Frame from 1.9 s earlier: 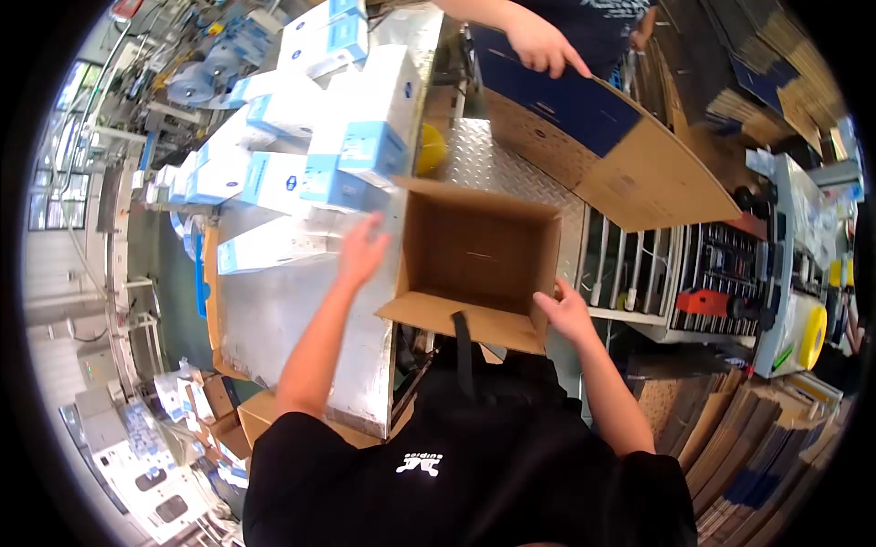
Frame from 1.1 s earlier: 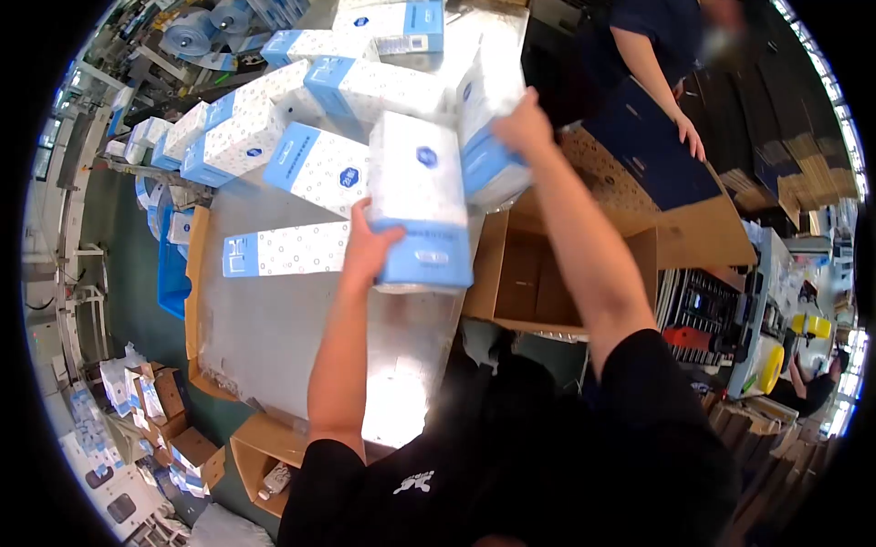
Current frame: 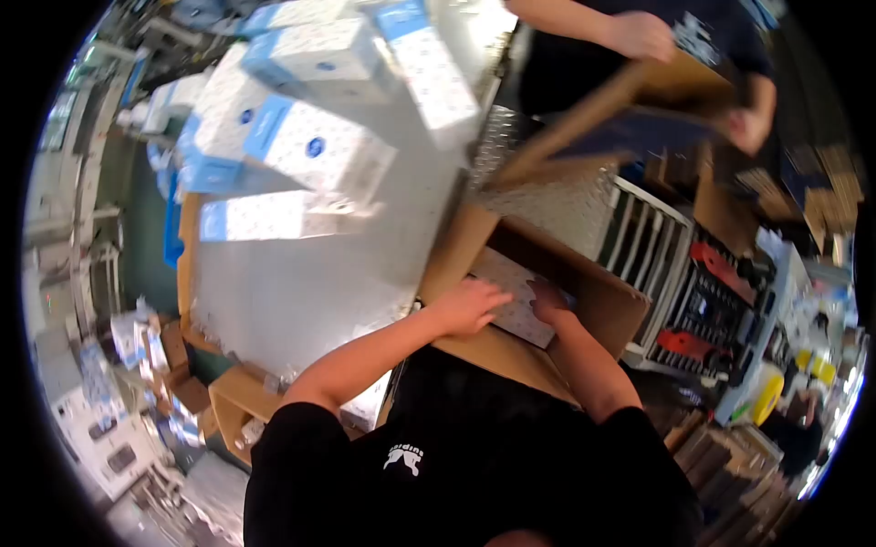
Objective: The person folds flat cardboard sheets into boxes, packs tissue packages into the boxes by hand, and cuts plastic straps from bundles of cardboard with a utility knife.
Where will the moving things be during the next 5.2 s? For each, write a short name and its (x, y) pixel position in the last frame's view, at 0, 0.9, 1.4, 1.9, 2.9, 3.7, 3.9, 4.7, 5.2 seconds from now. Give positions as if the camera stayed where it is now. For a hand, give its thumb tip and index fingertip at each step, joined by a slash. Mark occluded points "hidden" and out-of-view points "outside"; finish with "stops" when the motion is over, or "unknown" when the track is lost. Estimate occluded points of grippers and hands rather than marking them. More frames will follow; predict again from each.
blue and white tissue pack: (509, 298) (427, 310) hidden hidden hidden hidden hidden hidden hidden
blue and white tissue pack: (318, 148) (279, 269) (544, 315) (500, 343) (472, 368) hidden hidden hidden hidden
blue and white tissue pack: (274, 216) (342, 189) (678, 381) (527, 271) hidden (543, 287) stops
blue and white tissue pack: (223, 126) (223, 126) (223, 126) (223, 126) (307, 272) (481, 320) (477, 321) (533, 313) (533, 313)
blue and white tissue pack: (427, 68) (427, 68) (427, 68) (427, 68) (414, 287) (543, 359) (540, 364) (519, 337) (521, 348)
left hand: (477, 311)/(487, 298) (281, 307)/(248, 281) (503, 334)/(519, 303) (514, 320)/(523, 304) (276, 232)/(304, 225) (536, 363)/(543, 328) (519, 370)/(523, 334) (285, 384)/(269, 379) (380, 361)/(381, 357)
right hand: (532, 298)/(526, 282) (368, 243)/(372, 181) (684, 396)/(713, 364) (527, 277)/(537, 254) (381, 237)/(391, 246) (573, 396)/(566, 341) (560, 430)/(538, 368) (491, 332)/(473, 310) (444, 364)/(434, 344)

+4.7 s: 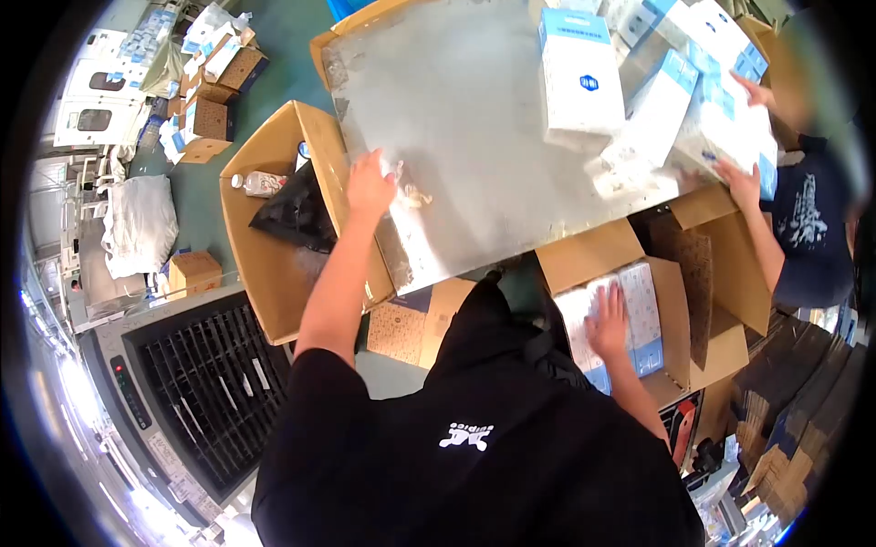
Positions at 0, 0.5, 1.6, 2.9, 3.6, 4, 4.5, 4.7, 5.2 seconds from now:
brown and navy cardboard box: (616, 321) (616, 321) (625, 350) (684, 432) (668, 488) (668, 488) hidden hidden hidden
left hand: (394, 173)/(385, 153) (550, 247)/(555, 245) (592, 303)/(598, 266) (682, 375)/(682, 359) (645, 407)/(646, 396) (596, 408)/(595, 402) (600, 388)/(604, 381) (600, 382)/(602, 380) (602, 357)/(607, 354)
right hand: (600, 311)/(613, 284) (593, 299)/(601, 278) (612, 399)/(635, 394) (691, 411)/(696, 425) (614, 513)/(624, 518) unknown

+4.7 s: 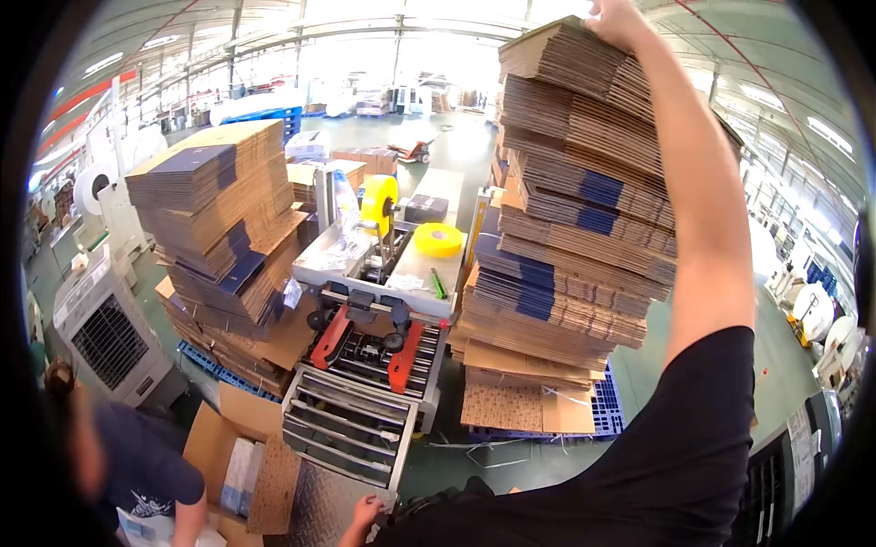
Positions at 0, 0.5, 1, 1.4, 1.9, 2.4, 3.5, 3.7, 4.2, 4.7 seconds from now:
brown and navy cardboard box: hidden (590, 12) (133, 519) (310, 525) (305, 520) (379, 506) (353, 492) (335, 511) outside outside
left hand: (380, 500)/(378, 496) (369, 520)/(363, 515) (301, 449)/(236, 411) outside outside (382, 533)/(348, 518) (330, 537)/(299, 528) outside outside unknown
right hand: (589, 21)/(585, 13) outside unknown

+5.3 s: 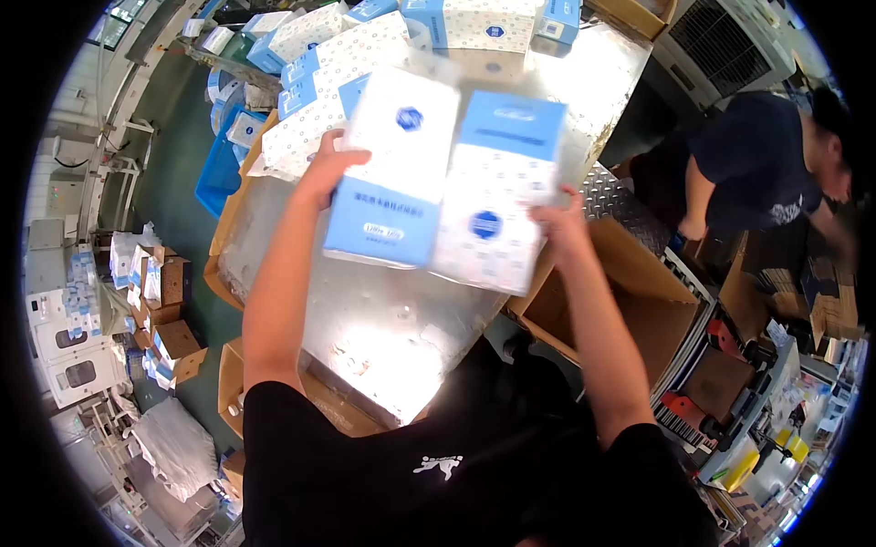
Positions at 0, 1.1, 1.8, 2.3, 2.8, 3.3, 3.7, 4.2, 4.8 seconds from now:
brown and navy cardboard box: (609, 301) (609, 301) (609, 301) (613, 329) stops
blue and white tissue pack: (498, 191) (618, 295) (590, 327) (590, 327) (590, 327) (590, 327) hidden hidden hidden
blue and white tissue pack: (393, 167) (579, 336) (578, 345) stops
blue and white tissue pack: (301, 137) (301, 137) (423, 181) (607, 303) stops
bunch of three blue and white tissue packs: hidden hidden (375, 125) (375, 125) (375, 125) (375, 125) (375, 125) (408, 94) (423, 174)
left hand: (368, 152)/(352, 132) (538, 350)/(551, 344) (426, 196)/(424, 153) (560, 382)/(563, 368) (353, 363)/(335, 350) (422, 323)/(419, 312) (357, 110)/(340, 88) (372, 93)/(336, 64) (371, 150)/(381, 160)
right hand: (531, 216)/(555, 189) (640, 338)/(656, 310) (577, 315)/(583, 293) (613, 325)/(638, 305) (576, 296)/(568, 276) (626, 314)/(624, 303) (495, 281)/(492, 258) (403, 116)/(436, 83) (465, 177)/(476, 169)

